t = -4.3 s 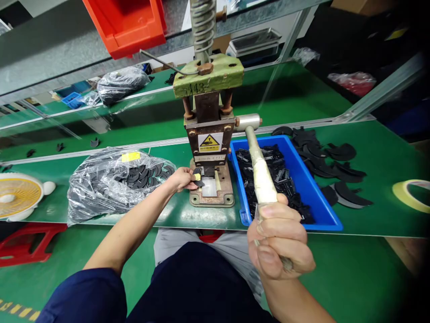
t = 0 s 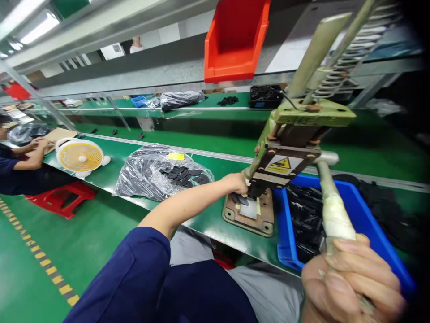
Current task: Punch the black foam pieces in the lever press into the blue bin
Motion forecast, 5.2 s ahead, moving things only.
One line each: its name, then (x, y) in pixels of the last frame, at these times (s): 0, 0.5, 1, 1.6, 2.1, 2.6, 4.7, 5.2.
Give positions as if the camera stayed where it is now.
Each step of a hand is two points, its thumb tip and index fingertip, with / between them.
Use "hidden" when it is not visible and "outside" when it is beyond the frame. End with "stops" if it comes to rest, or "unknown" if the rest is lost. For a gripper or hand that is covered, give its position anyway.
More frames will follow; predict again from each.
tape-wrapped press lever: (407, 222) outside outside stops
black crescent piece: (236, 197) (236, 195) (234, 205) (244, 234) (249, 233) (251, 240) (166, 137) (166, 135)
left hand: (238, 195)/(242, 191) (241, 194)/(236, 187) (239, 208)/(239, 200) (240, 233)/(249, 232) (238, 226)/(246, 221) (248, 247)/(241, 248) (170, 133)/(170, 134) unknown

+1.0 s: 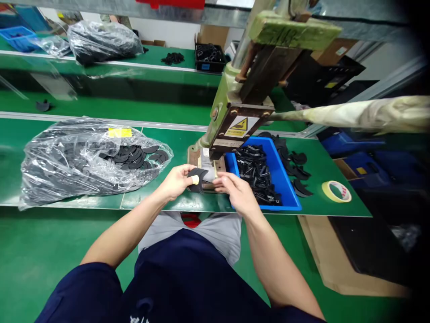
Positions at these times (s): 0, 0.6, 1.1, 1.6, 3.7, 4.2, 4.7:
black crescent piece: (197, 179) (210, 204) (214, 201) (217, 207) (97, 109) (95, 106) (94, 103)
left hand: (202, 180)/(200, 172) (208, 206)/(215, 201) (204, 198)/(211, 192) (217, 215)/(210, 217) (101, 103)/(101, 103) unknown
right hand: (221, 178)/(216, 176) (207, 209)/(202, 212) (213, 209)/(205, 210) (215, 219)/(207, 224) unknown

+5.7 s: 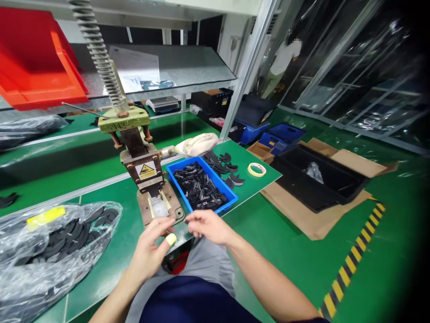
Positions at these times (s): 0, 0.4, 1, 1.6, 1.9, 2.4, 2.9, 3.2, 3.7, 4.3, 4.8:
tape-wrapped press lever: (191, 146) (191, 146) (191, 146) (191, 146) (191, 146) (191, 146) (191, 146) (202, 147) (186, 183) (188, 188) (187, 188)
thin black plastic strip: (187, 221) (183, 257) (176, 246) (174, 257) (174, 256) (149, 234) (152, 203) (153, 199) (153, 199) hidden hidden
left hand: (172, 236)/(177, 225) (176, 261)/(183, 261) (169, 253)/(171, 253) (165, 262)/(168, 262) (163, 261)/(168, 261) (151, 233)/(155, 233) (147, 208)/(153, 207) (150, 206)/(156, 204) (148, 208)/(156, 206) (93, 227)/(97, 223) (102, 226)/(111, 222)
right hand: (186, 226)/(186, 224) (181, 252)/(183, 253) (176, 251)/(174, 249) (174, 262)/(177, 257) (174, 262)/(177, 257) (175, 246)/(177, 237) (190, 218)/(189, 217) (203, 188)/(209, 146) (197, 215)/(197, 219) (196, 224)/(201, 229) (196, 225)/(201, 227)

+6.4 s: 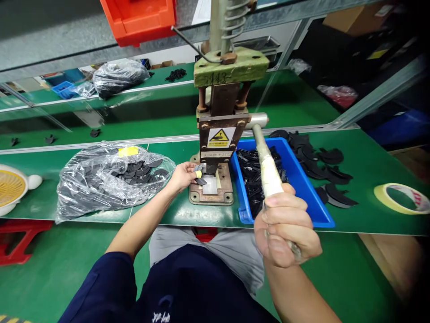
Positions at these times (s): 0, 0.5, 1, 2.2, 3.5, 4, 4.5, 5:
tape-wrapped press lever: (271, 176) (271, 178) (269, 177) (273, 177) hidden hidden (268, 177) (324, 171)
left hand: (206, 174)/(198, 169) (200, 177)/(197, 170) (201, 176)/(201, 167) (151, 163)/(155, 162) (204, 174)/(201, 168) (204, 174)/(202, 170) (204, 174)/(199, 170) (203, 177)/(196, 174)

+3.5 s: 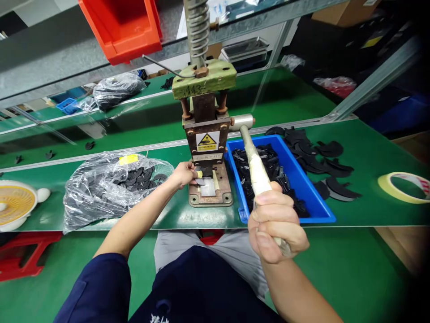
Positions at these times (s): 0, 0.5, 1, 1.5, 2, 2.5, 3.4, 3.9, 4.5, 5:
tape-wrapped press lever: hidden hidden (260, 176) (306, 167) (329, 110) stops
black crescent piece: (200, 181) (200, 181) (201, 182) (195, 179) (187, 193) (196, 222) (126, 155) (109, 139) (109, 143) (109, 143)
left hand: (201, 177)/(198, 171) (202, 177)/(199, 173) (201, 176)/(197, 173) (200, 180)/(193, 178) (189, 197)/(187, 192) (179, 230)/(188, 230) unknown

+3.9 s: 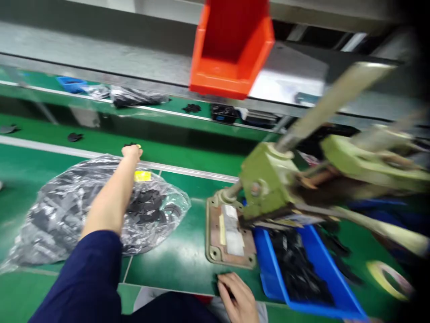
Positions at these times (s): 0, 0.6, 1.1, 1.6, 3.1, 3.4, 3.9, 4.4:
tape-wrapped press lever: (383, 228) (383, 228) (383, 228) (383, 228) (383, 228) (383, 228) (383, 228) outside
black crescent piece: (130, 146) (156, 169) stops
thin black plastic strip: hidden hidden hidden outside outside (242, 275) (229, 221) (230, 222)
left hand: (141, 147)/(140, 147) (208, 198)/(202, 192) (246, 270)/(234, 254) outside outside (244, 280)/(246, 281) (227, 228)/(231, 228) (225, 229)/(234, 229)
right hand: (222, 285)/(216, 282) (280, 257)/(279, 243) (301, 264)/(296, 254) outside/(273, 315) outside/(252, 317) (269, 310)/(259, 312) outside unknown

